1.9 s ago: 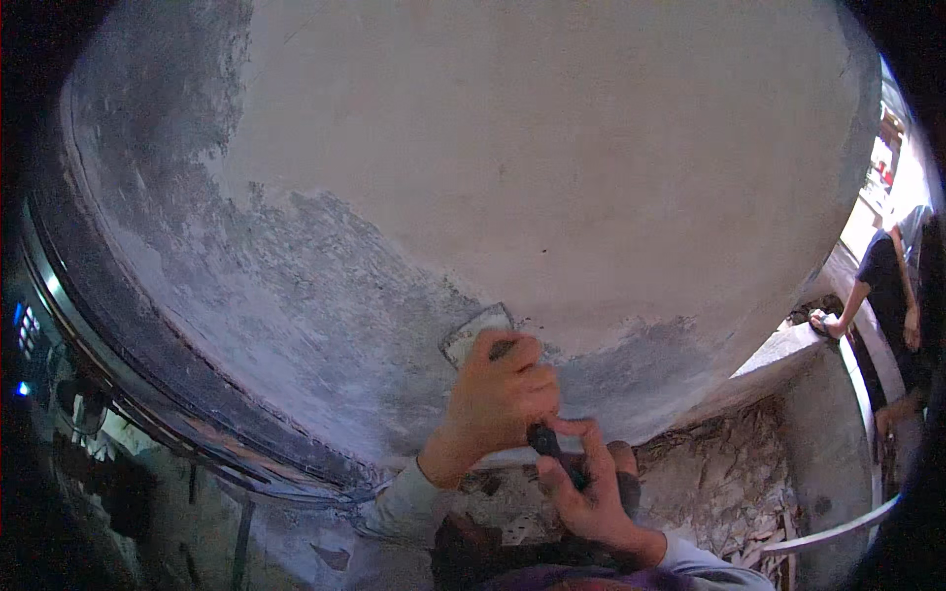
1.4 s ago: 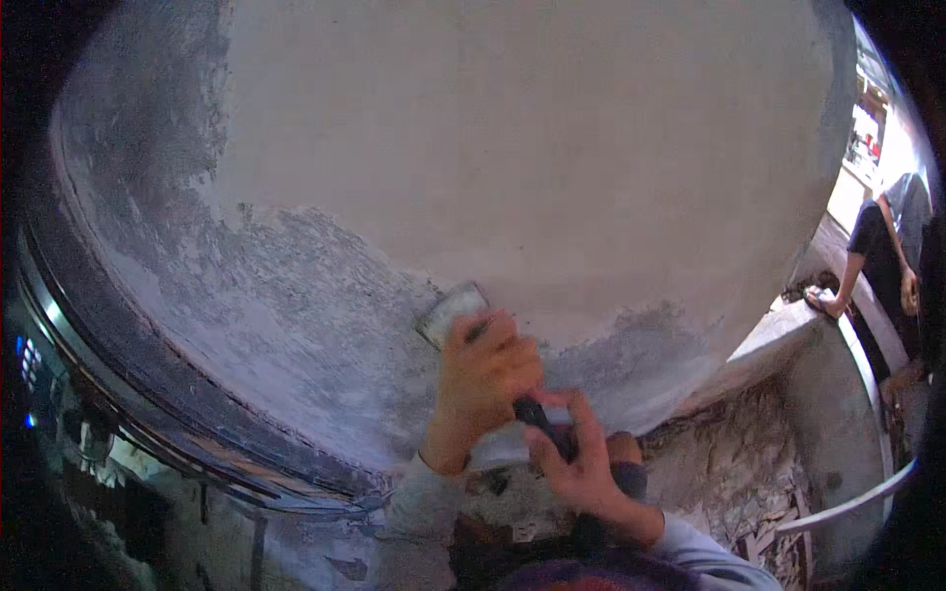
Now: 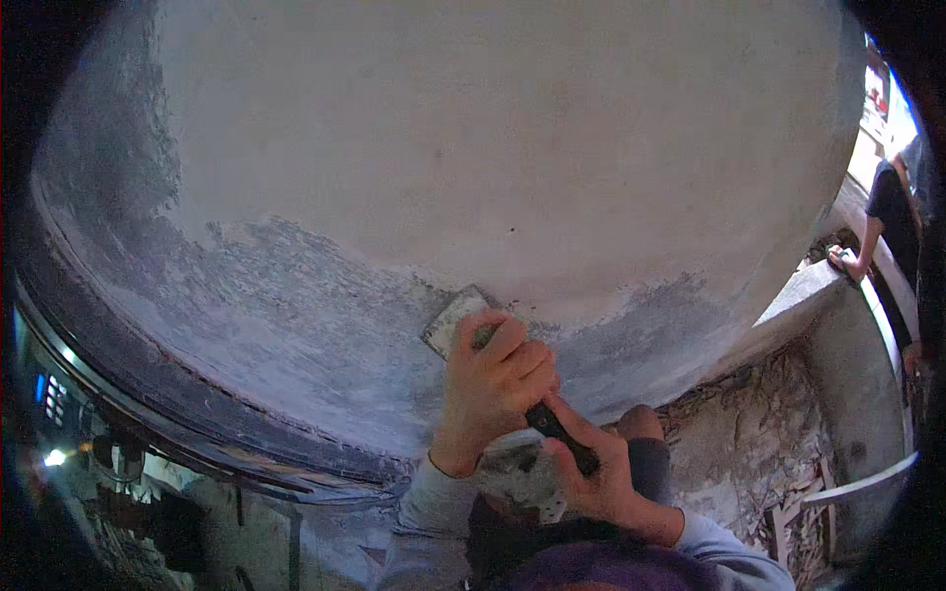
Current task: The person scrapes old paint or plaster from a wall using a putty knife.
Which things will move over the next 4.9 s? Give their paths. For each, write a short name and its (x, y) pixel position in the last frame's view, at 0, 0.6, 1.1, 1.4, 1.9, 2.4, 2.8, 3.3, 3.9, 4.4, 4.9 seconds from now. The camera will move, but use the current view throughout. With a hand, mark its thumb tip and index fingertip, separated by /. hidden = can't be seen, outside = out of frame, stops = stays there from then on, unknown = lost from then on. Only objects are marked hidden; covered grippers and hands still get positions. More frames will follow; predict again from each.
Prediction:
putty knife with black handle: (510, 377) (516, 381) (512, 382) (520, 379) (512, 364) (512, 369) (509, 379) (479, 363) (496, 375) (527, 390) (523, 388)
left hand: (550, 382)/(542, 371) (548, 394)/(538, 382) (547, 398)/(536, 385) (552, 397)/(538, 385) (552, 387)/(534, 375) (552, 388)/(536, 374) (540, 389)/(525, 376) (518, 374)/(496, 363) (530, 383)/(514, 374) (554, 404)/(545, 393) (550, 399)/(542, 388)
right hand: (550, 448)/(551, 399) (553, 450)/(549, 402) (550, 450)/(550, 404) (553, 447)/(549, 402) (552, 439)/(549, 393) (554, 441)/(550, 396) (541, 447)/(540, 398) (526, 437)/(521, 385) (532, 440)/(530, 390) (555, 448)/(558, 406) (550, 445)/(551, 407)

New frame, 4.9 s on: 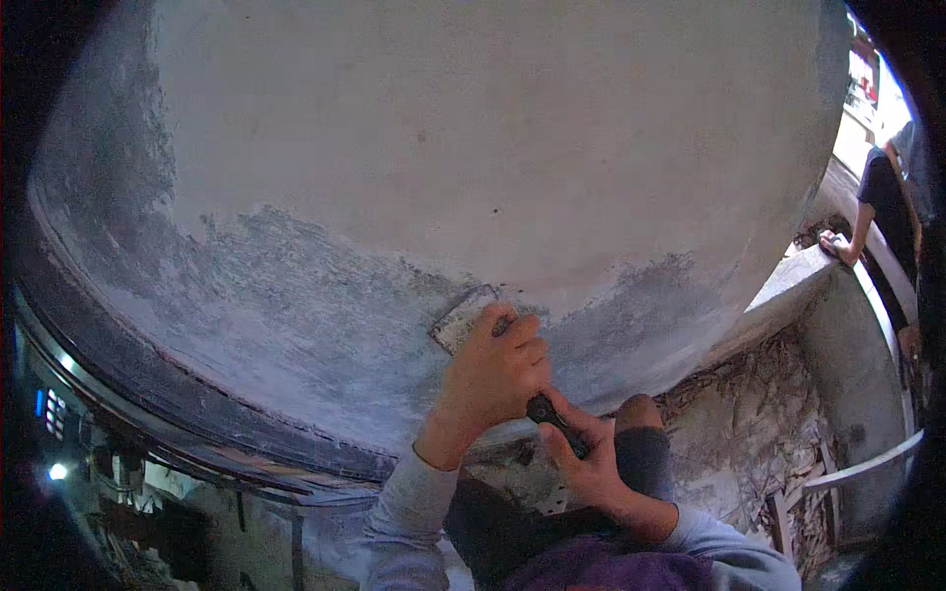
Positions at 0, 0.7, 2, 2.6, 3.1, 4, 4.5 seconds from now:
putty knife with black handle: (513, 375) (493, 338) (501, 375) (507, 381) (542, 422) (510, 451) (491, 377)
left hand: (540, 386)/(531, 375) (532, 357)/(519, 345) (532, 395)/(520, 379) (531, 390)/(521, 377) (503, 401)/(507, 369) (409, 502)/(426, 497) (426, 436)/(399, 387)
right hand: (542, 432)/(542, 394) (535, 407)/(532, 368) (534, 437)/(530, 403) (533, 437)/(530, 405) (593, 458)/(588, 429) (570, 498)/(557, 463) (488, 471)/(514, 412)

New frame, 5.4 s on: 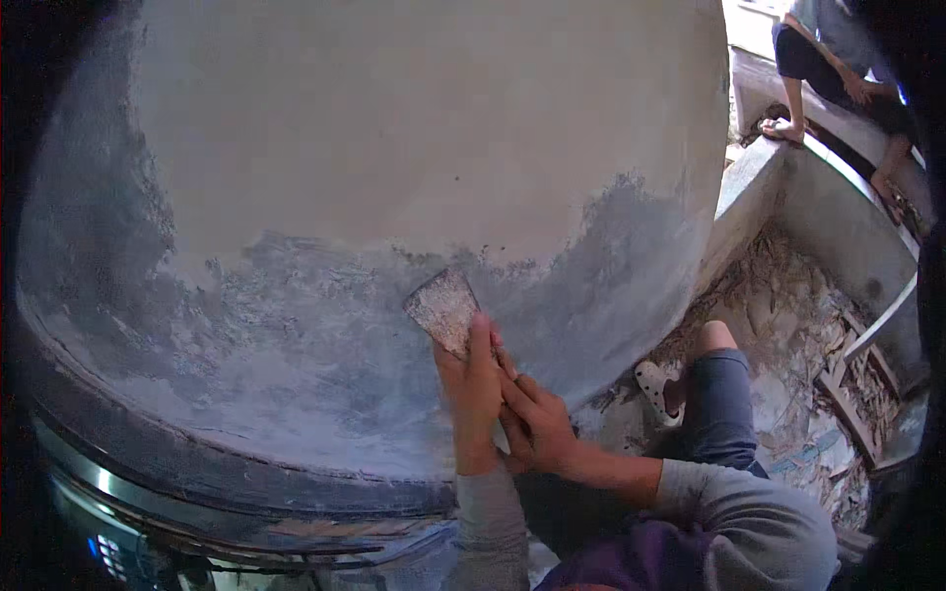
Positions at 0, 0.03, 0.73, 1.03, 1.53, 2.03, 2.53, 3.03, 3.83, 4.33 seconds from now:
putty knife with black handle: (476, 355) (476, 354) (484, 339) (489, 339) (489, 342) (494, 322) (509, 336) (510, 329) stops
left hand: (474, 315)/(478, 322) (476, 315)/(479, 323) (487, 300)/(496, 318) (488, 299)/(495, 317) (487, 298)/(499, 311) (493, 288)/(507, 305) (500, 297)/(513, 313) (500, 294)/(519, 314) (504, 293)/(522, 305) (502, 287)/(523, 303)
right hand: (497, 415)/(492, 369) (500, 414)/(494, 370) (520, 400)/(507, 365) (527, 397)/(514, 368) (529, 393)/(520, 360) (544, 384)/(526, 351) (557, 385)/(535, 349) (566, 377)/(542, 347) (575, 376)/(546, 343) (576, 369)/(549, 339)

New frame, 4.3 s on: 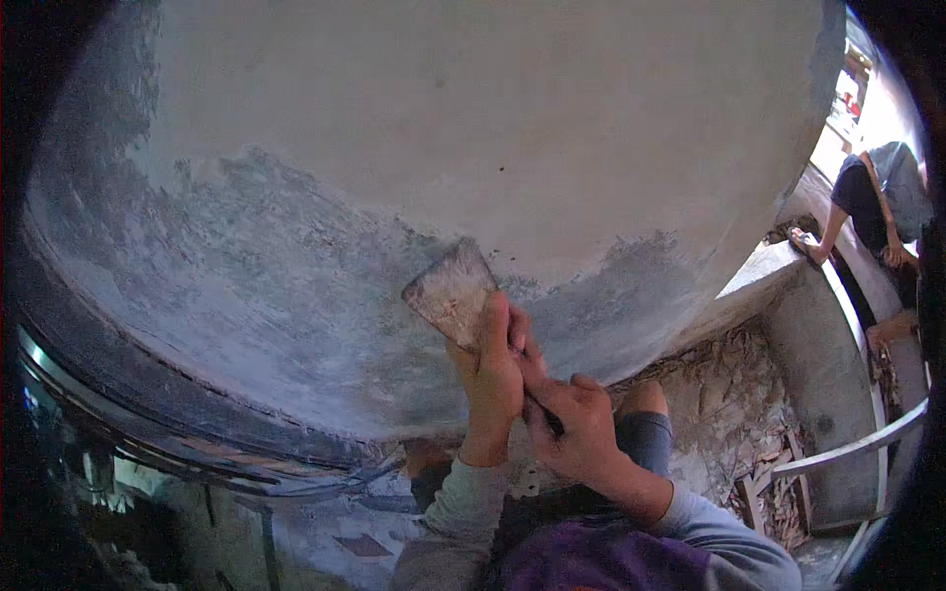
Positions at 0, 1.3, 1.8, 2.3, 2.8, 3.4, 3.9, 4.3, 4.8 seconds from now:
putty knife with black handle: (489, 340) (642, 400) (624, 401) (586, 413) (551, 421) (521, 406) (483, 343) stops
left hand: (495, 300)/(510, 324) (324, 214)/(247, 183) (202, 280)/(142, 276) (290, 274)/(253, 225) (337, 299)/(336, 248) (162, 274)/(112, 257) (533, 350)/(532, 343) (532, 328)/(518, 345) (531, 325)/(529, 337)
right hand: (535, 409)/(520, 370) (652, 445)/(661, 400) (639, 449)/(642, 406) (614, 463)/(618, 411) (586, 468)/(584, 415) (554, 464)/(560, 403) (523, 417)/(528, 366) (522, 406)/(520, 362) (528, 410)/(527, 360)

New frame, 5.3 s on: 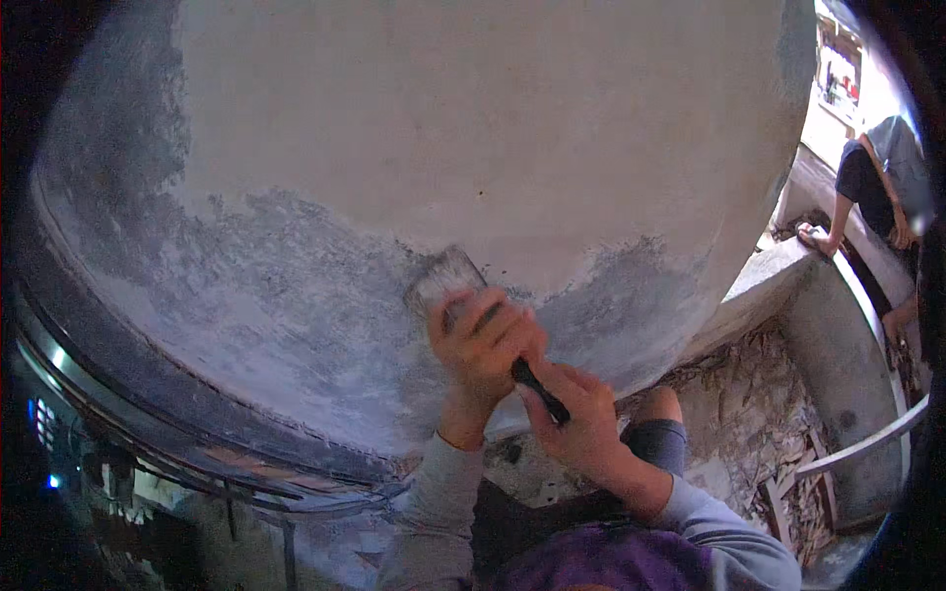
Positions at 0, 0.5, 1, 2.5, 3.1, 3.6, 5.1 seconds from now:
putty knife with black handle: (489, 334) (503, 348) (509, 345) (497, 344) (502, 346) (492, 350) (505, 356)
left hand: (530, 320)/(526, 332) (539, 330)/(535, 342) (541, 330)/(539, 343) (541, 332)/(539, 342) (544, 329)/(539, 337) (530, 340)/(522, 341) (542, 342)/(534, 345)

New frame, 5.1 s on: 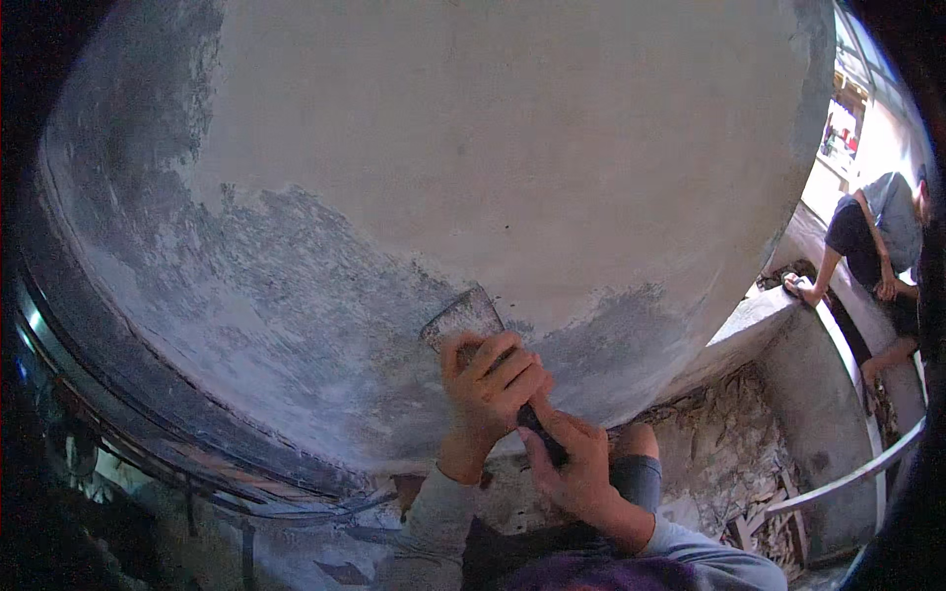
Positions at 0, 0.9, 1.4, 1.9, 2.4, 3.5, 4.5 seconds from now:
putty knife with black handle: (500, 378) (503, 369) (504, 410) (479, 383) (478, 380) (485, 381) (492, 368)
left hand: (540, 367)/(532, 369) (546, 367)/(537, 368) (531, 406)/(526, 403) (511, 391)/(508, 383) (517, 383)/(508, 378) (523, 379)/(517, 375) (537, 367)/(528, 371)
right hand: (525, 436)/(529, 390) (530, 432)/(532, 391) (528, 456)/(532, 417) (498, 446)/(512, 407) (496, 446)/(506, 411) (512, 446)/(520, 406) (522, 437)/(532, 395)

